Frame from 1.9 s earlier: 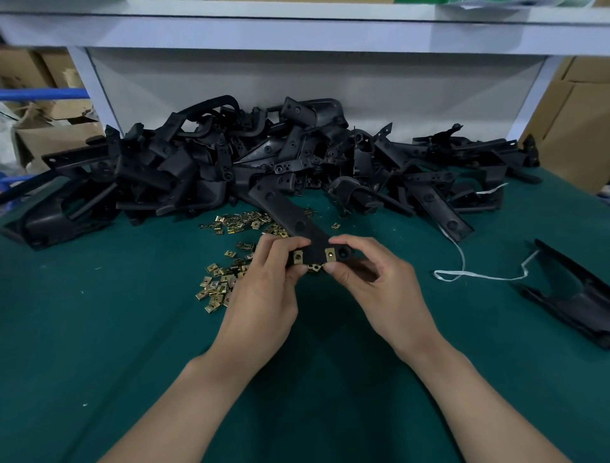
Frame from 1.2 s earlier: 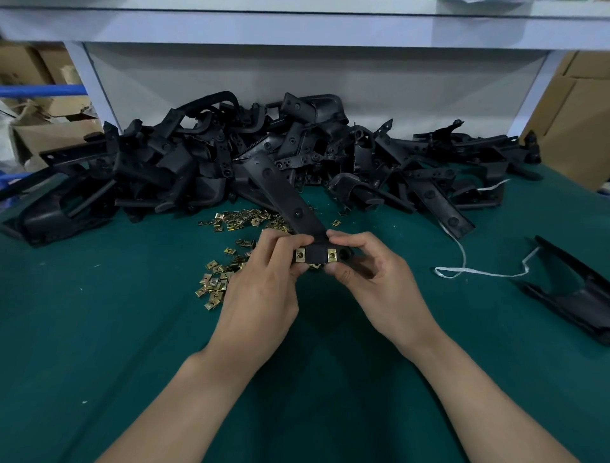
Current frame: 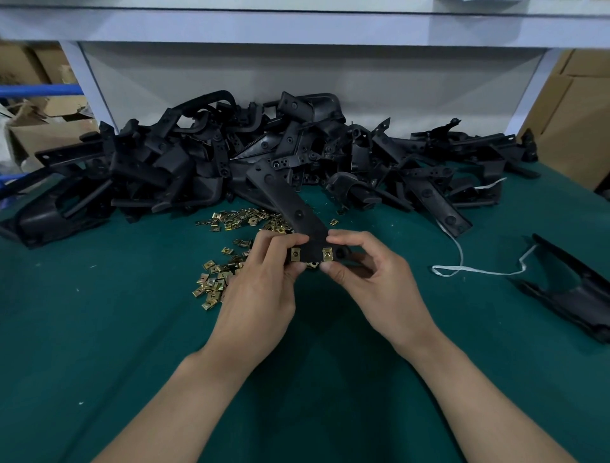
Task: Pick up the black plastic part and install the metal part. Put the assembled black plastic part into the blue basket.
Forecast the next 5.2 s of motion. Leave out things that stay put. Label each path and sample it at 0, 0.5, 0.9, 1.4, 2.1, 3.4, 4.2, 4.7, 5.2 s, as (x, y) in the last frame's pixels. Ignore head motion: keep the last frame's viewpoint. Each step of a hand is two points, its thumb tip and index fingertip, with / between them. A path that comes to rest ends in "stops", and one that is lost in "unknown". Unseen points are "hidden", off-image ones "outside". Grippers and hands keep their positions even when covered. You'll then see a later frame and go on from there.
black plastic handle with two brass clips: (297, 212) (297, 212) (290, 212) (308, 238) outside hidden hidden hidden hidden
black plastic handle part: hidden hidden hidden hidden hidden hidden (171, 177) (218, 140) (394, 208)
left hand: (298, 264)/(304, 238) (300, 263)/(305, 236) (295, 262)/(303, 237) (311, 287)/(317, 256) outside (285, 277)/(240, 231) (172, 199)/(162, 193) (193, 177)/(198, 166) (345, 248)/(347, 213)
right hand: (323, 265)/(327, 240) (324, 263)/(327, 237) (322, 261)/(327, 237) (340, 270)/(340, 251) unknown

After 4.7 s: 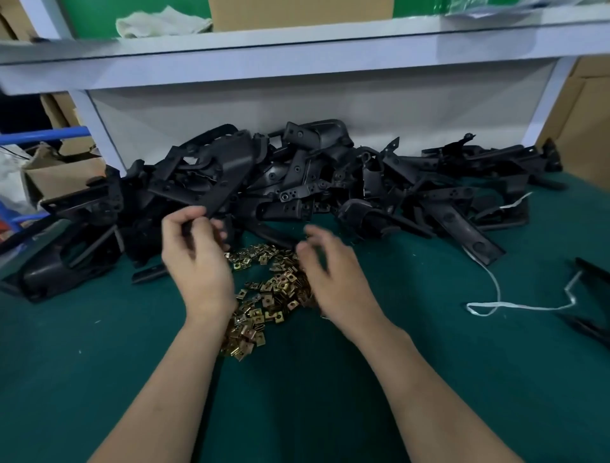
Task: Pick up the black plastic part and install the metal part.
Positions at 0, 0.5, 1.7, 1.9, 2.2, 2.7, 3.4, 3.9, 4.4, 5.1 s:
black plastic handle part: (223, 181) (416, 238) (353, 300) (367, 312) (368, 311) (359, 304) (359, 312) (355, 325) (363, 332) (362, 328)
small brass clip nut: hidden hidden hidden hidden hidden (262, 290) (325, 282) (333, 279) (339, 284) (322, 281)
left hand: (198, 222)/(203, 211) (369, 295)/(367, 254) (283, 285)/(272, 285) (279, 285)/(270, 301) (276, 286)/(267, 301) (275, 280)/(272, 277) (316, 288)/(334, 273) (329, 289)/(336, 282) (335, 292)/(346, 287) (315, 279)/(322, 279)
right hand: (298, 243)/(301, 225) (410, 207)/(414, 194) (361, 278)/(350, 278) (364, 284)/(362, 288) (370, 280)/(364, 279) (368, 262)/(355, 267) (358, 261)/(359, 291) (340, 275)/(337, 283) (342, 283)/(337, 296) (344, 277)/(340, 295)

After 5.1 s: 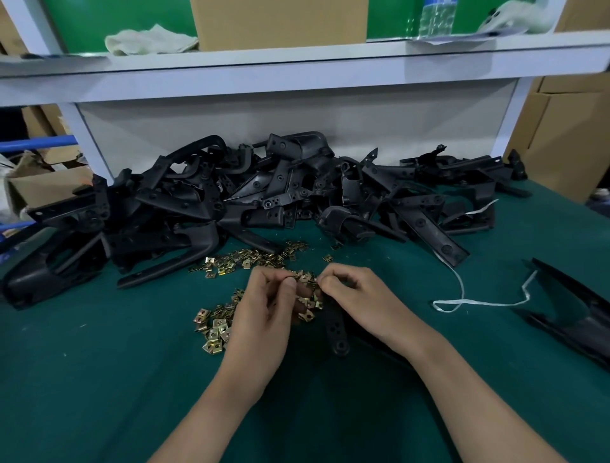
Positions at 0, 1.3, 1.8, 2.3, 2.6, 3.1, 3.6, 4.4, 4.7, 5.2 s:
small brass clip nut: (297, 282) (305, 277) (306, 281) (307, 281) (305, 279) (309, 283) (310, 284) hidden hidden (307, 281)
left hand: (291, 280)/(298, 280) (300, 284)/(304, 277) (294, 278)/(309, 284) (300, 281)/(306, 270) (297, 284)/(306, 273) (304, 287)/(312, 276) (311, 292)/(318, 272) (310, 299)/(315, 279) (310, 300)/(316, 281) (312, 299)/(316, 275)
right hand: (319, 278)/(316, 295) (313, 278)/(302, 278) (310, 280)/(305, 289) (312, 278)/(306, 289) (312, 277)/(303, 284) (312, 277)/(304, 284) (312, 280)/(303, 281) (310, 281)/(304, 287) stops

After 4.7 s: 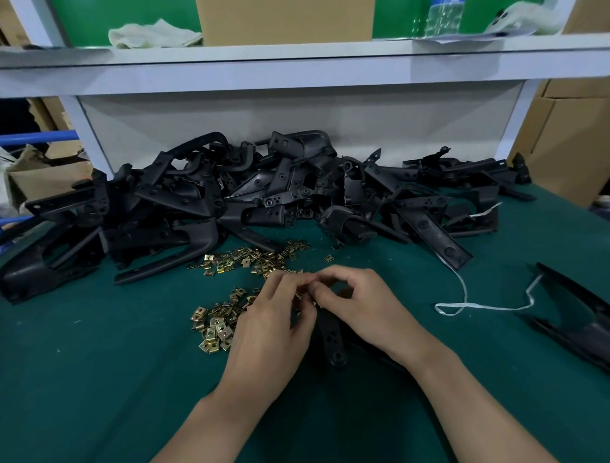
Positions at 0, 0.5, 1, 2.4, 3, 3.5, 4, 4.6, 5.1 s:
black plastic handle part: (331, 333) (332, 331) (333, 323) (342, 328) (346, 315) (345, 320) stops
small brass clip nut: hidden (307, 280) (306, 278) (300, 279) (306, 284) (311, 289) (313, 293) (309, 288) (304, 281)
left hand: (310, 299)/(316, 280) (313, 298)/(317, 274) (306, 292)/(306, 283) (291, 281)/(305, 288) (289, 276)/(305, 282) (309, 297)/(316, 285) (308, 298)/(319, 285) (303, 292)/(315, 274) (298, 282)/(313, 286)
right hand: (309, 286)/(300, 285) (311, 283)/(304, 287) (320, 268)/(325, 306) (335, 264)/(351, 301) (345, 258)/(366, 297) (344, 256)/(364, 302) (340, 260)/(358, 305) (340, 258)/(362, 304) (340, 259)/(364, 304)

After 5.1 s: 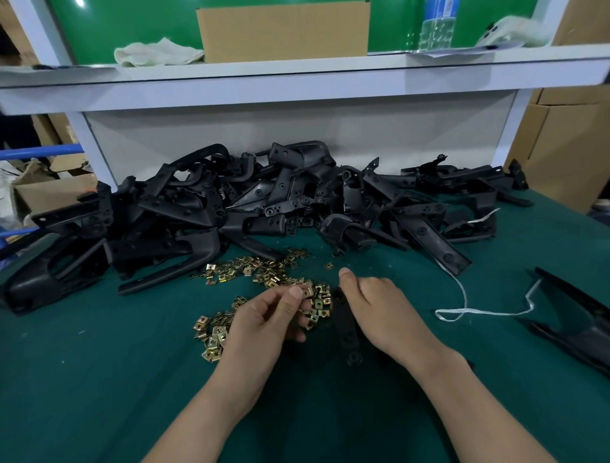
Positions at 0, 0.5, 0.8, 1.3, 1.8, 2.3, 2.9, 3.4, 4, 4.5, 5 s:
small brass clip nut: (305, 289) (305, 291) (306, 290) (313, 298) (326, 309) (329, 311) (328, 314) stops
left hand: (299, 289)/(314, 294) (298, 288)/(311, 299) (301, 294)/(311, 283) (308, 301)/(316, 289) (319, 310)/(330, 303) (321, 311)/(332, 302) (320, 314)/(326, 305) (321, 313)/(326, 303) (323, 314)/(328, 297) (324, 316)/(325, 308) (318, 314)/(339, 317)
right hand: (340, 267)/(364, 311) (340, 267)/(366, 311) (341, 267)/(366, 311) (341, 266)/(362, 310) (340, 267)/(360, 312) (339, 267)/(360, 311) (338, 269)/(351, 309) (342, 264)/(344, 305) (343, 265)/(338, 301) (341, 266)/(341, 303) (337, 266)/(332, 300)

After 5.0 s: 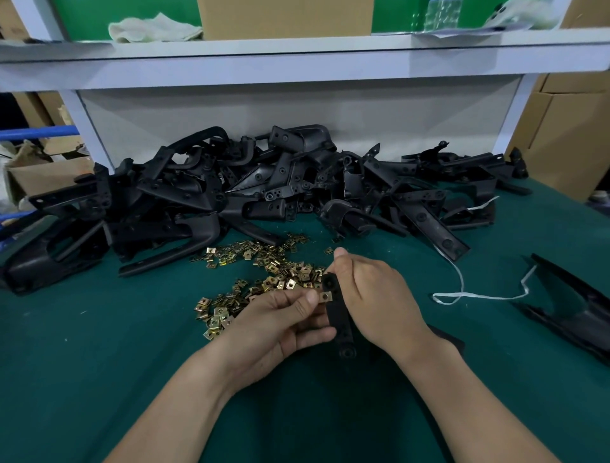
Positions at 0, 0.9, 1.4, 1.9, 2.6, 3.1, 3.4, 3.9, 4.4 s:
left hand: (318, 295)/(339, 299) (323, 296)/(343, 305) (323, 301)/(338, 310) (323, 300)/(329, 310) (321, 292)/(331, 303) (264, 281)/(235, 282) (294, 300)/(278, 270) (290, 284)/(276, 274) (292, 283)/(276, 286)
right hand: (338, 248)/(332, 283) (338, 252)/(330, 284) (335, 254)/(330, 284) (339, 250)/(332, 284) (338, 247)/(334, 281) (342, 246)/(323, 276) (338, 250)/(327, 280) (330, 254)/(337, 291) (329, 254)/(344, 293)

